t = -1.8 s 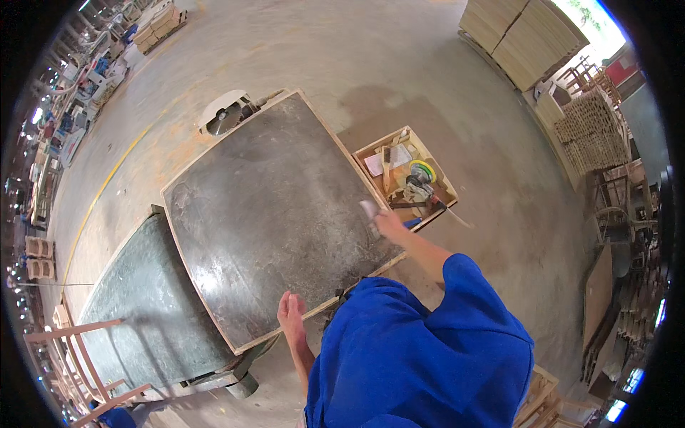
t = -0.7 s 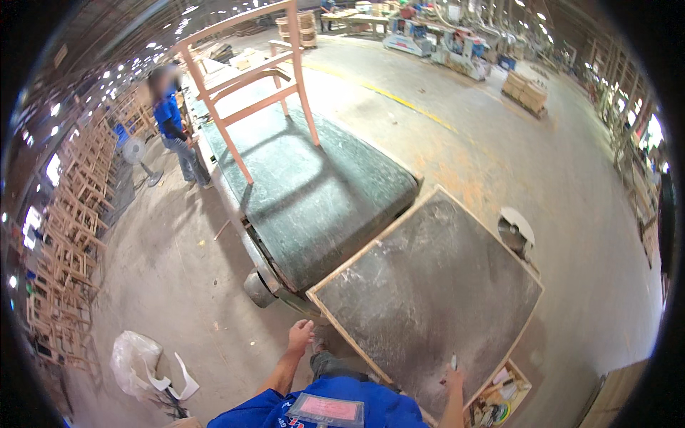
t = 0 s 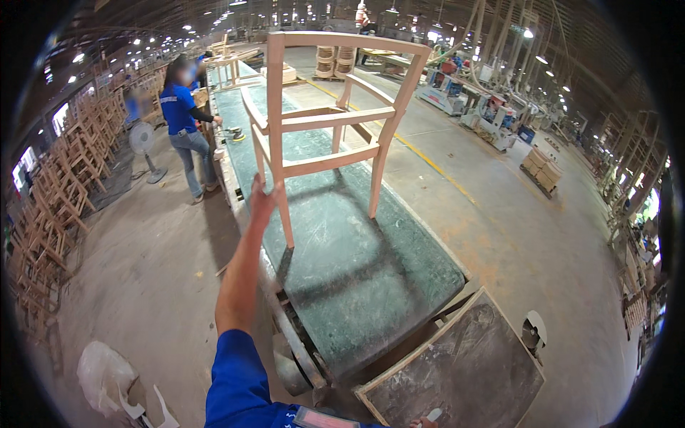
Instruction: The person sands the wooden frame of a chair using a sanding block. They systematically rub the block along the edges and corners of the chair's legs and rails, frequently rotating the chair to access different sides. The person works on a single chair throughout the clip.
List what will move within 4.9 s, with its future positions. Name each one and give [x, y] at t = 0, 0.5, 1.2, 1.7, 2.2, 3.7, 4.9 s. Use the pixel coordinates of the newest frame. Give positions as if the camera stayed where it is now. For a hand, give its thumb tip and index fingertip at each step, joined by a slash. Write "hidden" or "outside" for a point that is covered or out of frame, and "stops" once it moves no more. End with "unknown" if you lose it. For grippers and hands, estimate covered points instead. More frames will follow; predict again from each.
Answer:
wooden armchair frame: [321, 128] [332, 123] [351, 153] [378, 166] [423, 195] [527, 383] [556, 336]
folded gray sandpaper: [433, 415] hidden hidden hidden [507, 264] hidden hidden
left hand: [281, 180]/[256, 167] [292, 141]/[285, 140] [284, 207]/[286, 204] [279, 217]/[268, 194] [401, 316]/[400, 267] [446, 346]/[437, 350] outside
right hand: [427, 405]/[422, 409] [440, 400]/[436, 403] [347, 180]/[338, 170] [418, 185]/[414, 176] [502, 248]/[488, 231] unknown

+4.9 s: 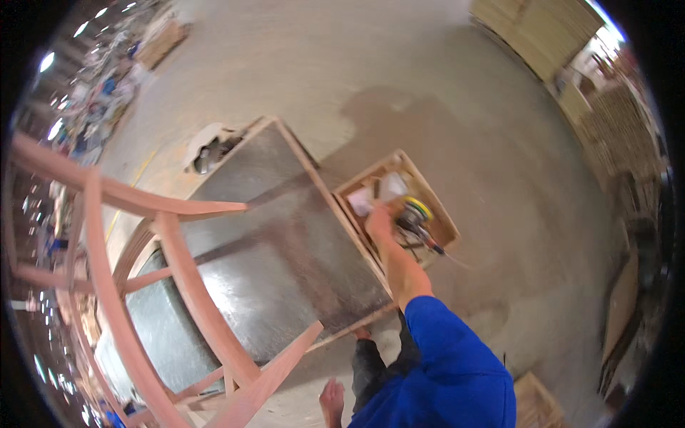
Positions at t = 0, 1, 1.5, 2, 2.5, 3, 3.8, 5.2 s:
wooden armchair frame: [139, 278] [144, 302] [145, 294] [147, 286] [144, 295] [143, 298] [144, 295] [157, 287]
folded gray sandpaper: hidden [95, 314] [133, 330] [135, 329] [134, 334] [132, 331] [127, 315] [224, 415]
wooden-handled wire brush: [377, 196] hidden [36, 159] [61, 171] [38, 166] [37, 173] [66, 172] [96, 261]
right hand: [373, 224]/[381, 217] [108, 323]/[93, 307] [144, 334]/[130, 318] [150, 329]/[129, 314] [147, 335]/[127, 318] [142, 333]/[127, 316] [133, 323]/[133, 309] [118, 298]/[110, 270]

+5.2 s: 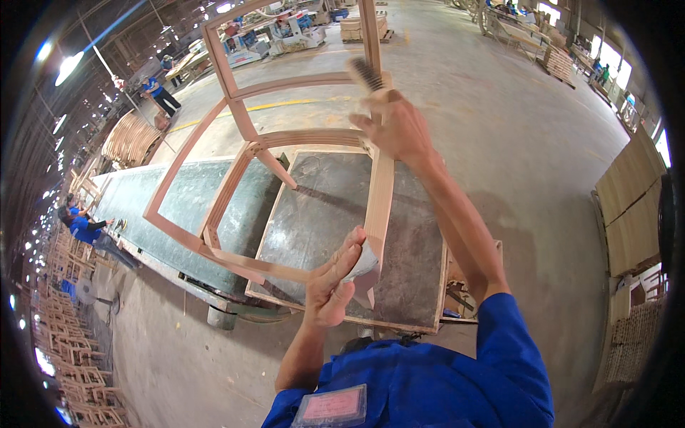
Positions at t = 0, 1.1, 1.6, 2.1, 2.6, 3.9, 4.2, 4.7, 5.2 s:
wooden armchair frame: [294, 150] [307, 143] [300, 144] [314, 137] [292, 138] [261, 169] [276, 166] [294, 166] [290, 171]
folded gray sandpaper: [364, 262] [371, 266] [392, 236] [399, 227] [350, 278] [377, 224] [391, 267] [377, 266] [378, 256]
wooden-handled wire brush: [370, 83] [410, 98] [393, 100] [400, 94] [388, 92] [392, 85] [394, 86] [399, 87] [395, 93]
left hand: [351, 275]/[358, 235] [359, 250]/[374, 215] [362, 224]/[381, 227] [376, 212]/[387, 219] [352, 231]/[371, 207] [384, 252]/[355, 236] [383, 284]/[381, 287] [374, 269]/[362, 288] [376, 267]/[361, 292]
right hand: [353, 117]/[363, 99] [377, 104]/[383, 102] [365, 102]/[368, 105] [374, 104]/[380, 90] [370, 104]/[375, 92] [379, 90]/[378, 82] [383, 88]/[370, 85] [369, 98]/[371, 96] [367, 101]/[369, 97]

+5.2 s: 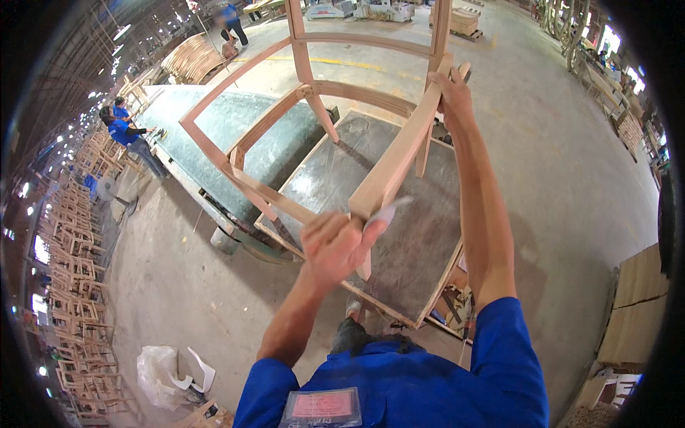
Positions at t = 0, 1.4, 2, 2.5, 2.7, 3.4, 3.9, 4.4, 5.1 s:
wooden armchair frame: [337, 112] [353, 130] [361, 134] [363, 134] [357, 136] [340, 99] [356, 107] [397, 98] [388, 111]
folded gray sandpaper: [385, 214] [388, 212] [382, 177] [391, 155] [407, 120] [418, 116] hidden hidden [436, 136]
left hand: [380, 224]/[354, 241] [373, 230]/[385, 213] [359, 191]/[382, 181] [393, 169]/[414, 166] [408, 141]/[425, 139] [408, 130]/[418, 128] [393, 224]/[399, 214] [385, 168]/[391, 160] [423, 163]/[434, 155]
right hand: [432, 71]/[436, 69] [454, 74]/[458, 71] [455, 79]/[464, 72] [458, 77]/[461, 74] [451, 74]/[459, 70] [438, 80]/[446, 70] [419, 71]/[428, 63] [416, 65]/[443, 61] [416, 65]/[440, 64]

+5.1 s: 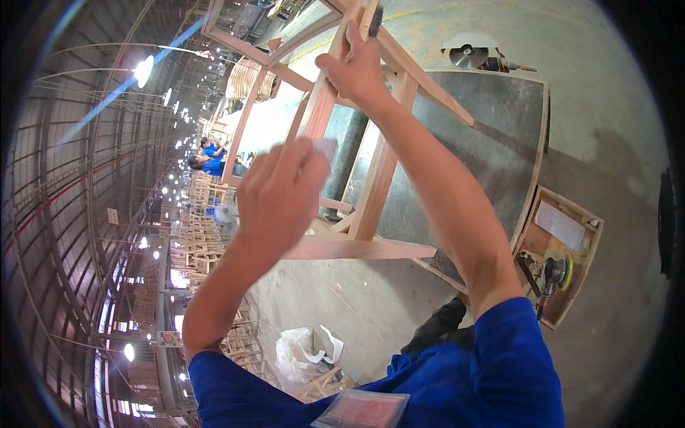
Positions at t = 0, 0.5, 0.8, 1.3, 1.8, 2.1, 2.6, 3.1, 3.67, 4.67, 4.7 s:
wooden armchair frame: [326, 118] [319, 127] [322, 130] [318, 147] [311, 145] [316, 144] [317, 142] [320, 136] [343, 111] [289, 135] [291, 134]
folded gray sandpaper: [324, 150] [336, 234] [313, 236] [323, 250] [334, 265] [333, 258] [311, 238] [313, 243] [268, 229] [257, 188] [254, 187]
wooden-handled wire brush: [371, 21] [366, 33] [370, 30] [364, 36] [370, 26] [370, 24] [372, 21] [372, 21] outside [231, 129] [234, 128]
left hand: [319, 188]/[323, 176] [343, 266]/[353, 241] [341, 259]/[342, 236] [359, 299]/[366, 283] [316, 253]/[317, 250] [327, 245]/[325, 248] [309, 240]/[306, 249] [314, 254]/[307, 240] [261, 228]/[270, 227] [254, 179]/[242, 180] [251, 177]/[238, 178]
right hand: [316, 60]/[355, 25] [323, 61]/[354, 25] [322, 61]/[352, 27] [315, 67]/[349, 36] [333, 60]/[364, 28] [337, 51]/[357, 21] [346, 47]/[352, 30] [347, 44]/[357, 26] [386, 15]/outside [242, 134]/[242, 131] [244, 133]/[244, 130]

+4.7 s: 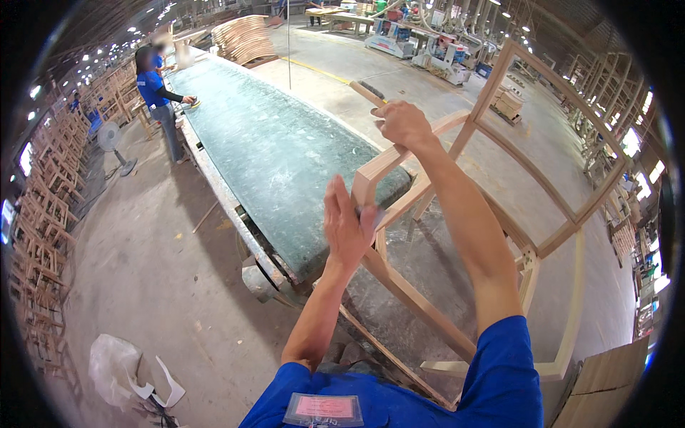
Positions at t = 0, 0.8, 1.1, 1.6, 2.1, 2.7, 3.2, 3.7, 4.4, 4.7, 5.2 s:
wooden armchair frame: [476, 219] [473, 208] [470, 206] [465, 207] [449, 197] [434, 188] [425, 185] [420, 187] [414, 178] [411, 181] [408, 181]
folded gray sandpaper: [369, 217] [367, 180] [364, 184] [361, 189] [385, 198] [395, 170] [378, 197] [366, 219] [362, 204] [370, 204] [369, 213]
wooden-handled wire brush: [372, 96] [355, 109] [350, 107] [368, 100] [393, 94] [397, 90] [400, 91] stops
left hand: [374, 197]/[339, 171] [381, 176]/[322, 148] [372, 184]/[322, 160] [355, 155]/[358, 141] [369, 183]/[372, 156] [380, 167]/[376, 134] [372, 186]/[380, 157] [366, 200]/[380, 181] [365, 213]/[368, 200] [365, 216]/[370, 200] [369, 225]/[376, 204]
right hand: [384, 121]/[375, 114] [374, 126]/[367, 127] [374, 122]/[367, 125] [389, 123]/[375, 119] [404, 123]/[391, 112] [409, 121]/[395, 107] [415, 121]/[396, 106] [412, 122]/[397, 107] [405, 119]/[399, 109] stops

